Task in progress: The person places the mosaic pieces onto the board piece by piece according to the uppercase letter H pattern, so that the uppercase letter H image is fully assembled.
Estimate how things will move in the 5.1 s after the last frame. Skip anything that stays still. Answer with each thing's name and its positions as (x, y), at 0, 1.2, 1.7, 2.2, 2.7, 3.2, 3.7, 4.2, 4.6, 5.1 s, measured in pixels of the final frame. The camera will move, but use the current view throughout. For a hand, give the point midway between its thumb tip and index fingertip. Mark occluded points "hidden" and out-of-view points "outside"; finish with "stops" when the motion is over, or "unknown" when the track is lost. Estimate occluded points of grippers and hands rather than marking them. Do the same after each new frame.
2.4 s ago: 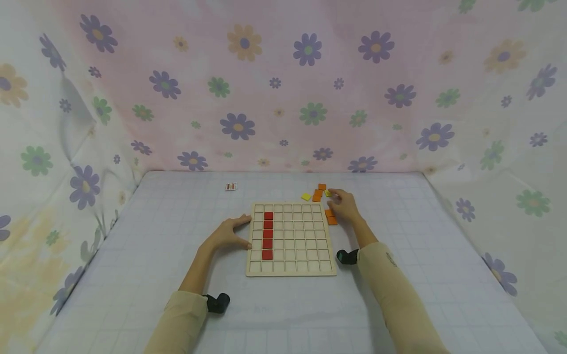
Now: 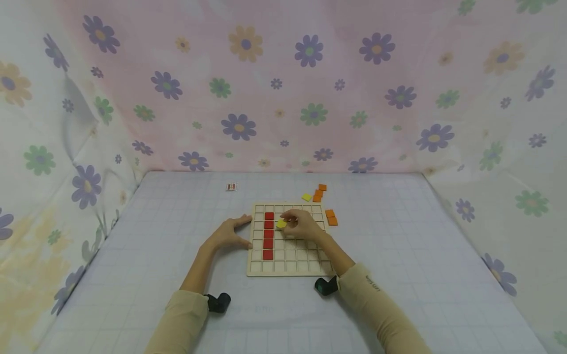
right hand: (288, 224) (281, 235) (280, 236) (278, 234) (263, 255) (264, 263) (267, 261) (269, 255) (304, 208) (316, 196)

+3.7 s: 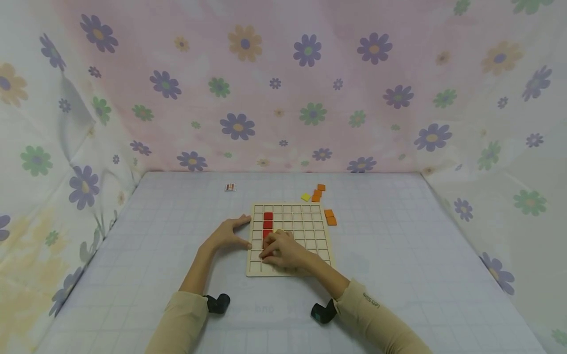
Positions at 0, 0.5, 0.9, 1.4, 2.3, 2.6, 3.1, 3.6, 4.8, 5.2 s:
yellow square tile: (305, 198) (305, 198) (305, 198) (305, 198) (304, 196) (307, 195) (303, 204) (295, 218) (287, 234) (288, 234)
right hand: (266, 261) (268, 255) (303, 208) (315, 196) (310, 191) (312, 192) (307, 202) (299, 217) (292, 235) (293, 237)

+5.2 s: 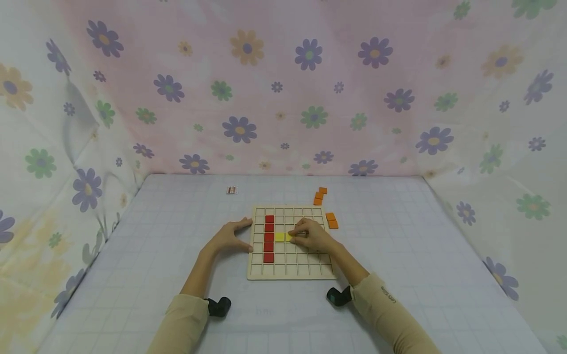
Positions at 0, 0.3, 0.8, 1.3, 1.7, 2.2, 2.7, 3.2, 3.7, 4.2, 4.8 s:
orange square tile: (322, 190) (322, 190) (322, 190) (323, 190) (324, 192) (333, 198) (311, 206) (301, 218) stops
right hand: (295, 239) (302, 228) (335, 192) (327, 191) (329, 191) (336, 196) (315, 208) (305, 218) (304, 219) (303, 220) (319, 196)

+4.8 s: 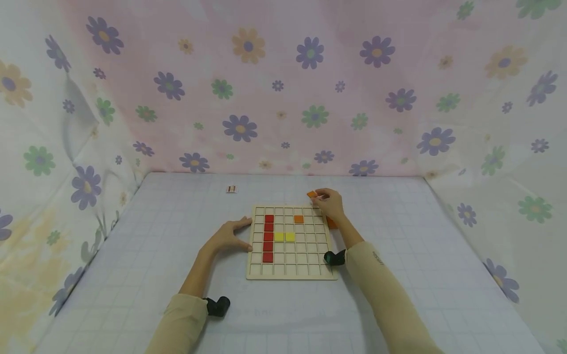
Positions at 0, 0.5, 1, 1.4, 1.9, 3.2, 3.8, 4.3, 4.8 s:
orange square tile: (312, 195) (312, 194) (313, 195) (314, 196) (313, 200) (300, 228) stops
right hand: (319, 196) (318, 194) (319, 195) (320, 194) (319, 200) (307, 229) (308, 223) (324, 199) (327, 199)

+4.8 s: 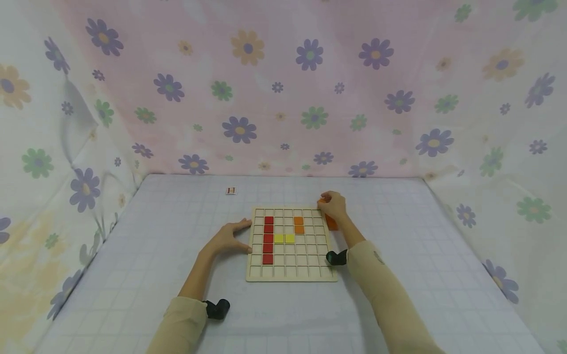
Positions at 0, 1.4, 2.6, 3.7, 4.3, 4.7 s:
orange square tile: (321, 203) (319, 213) (303, 239) stops
right hand: (326, 200) (325, 214) (307, 239) (307, 239) (306, 240) (311, 234)

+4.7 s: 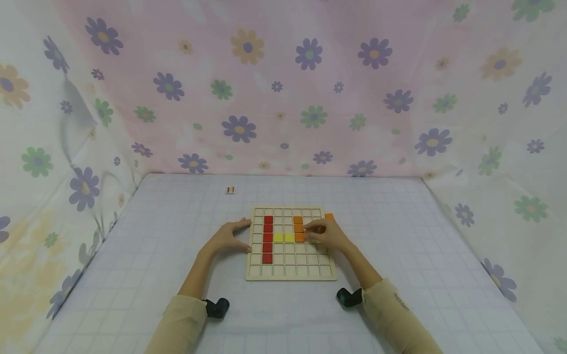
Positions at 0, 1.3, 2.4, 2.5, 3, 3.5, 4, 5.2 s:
orange square tile: (330, 216) (342, 218) (334, 222) (330, 224) (309, 234) (301, 242) (299, 247) (300, 246)
right hand: (310, 233) (343, 220) (343, 223) (337, 225) (315, 237) (305, 242) stops

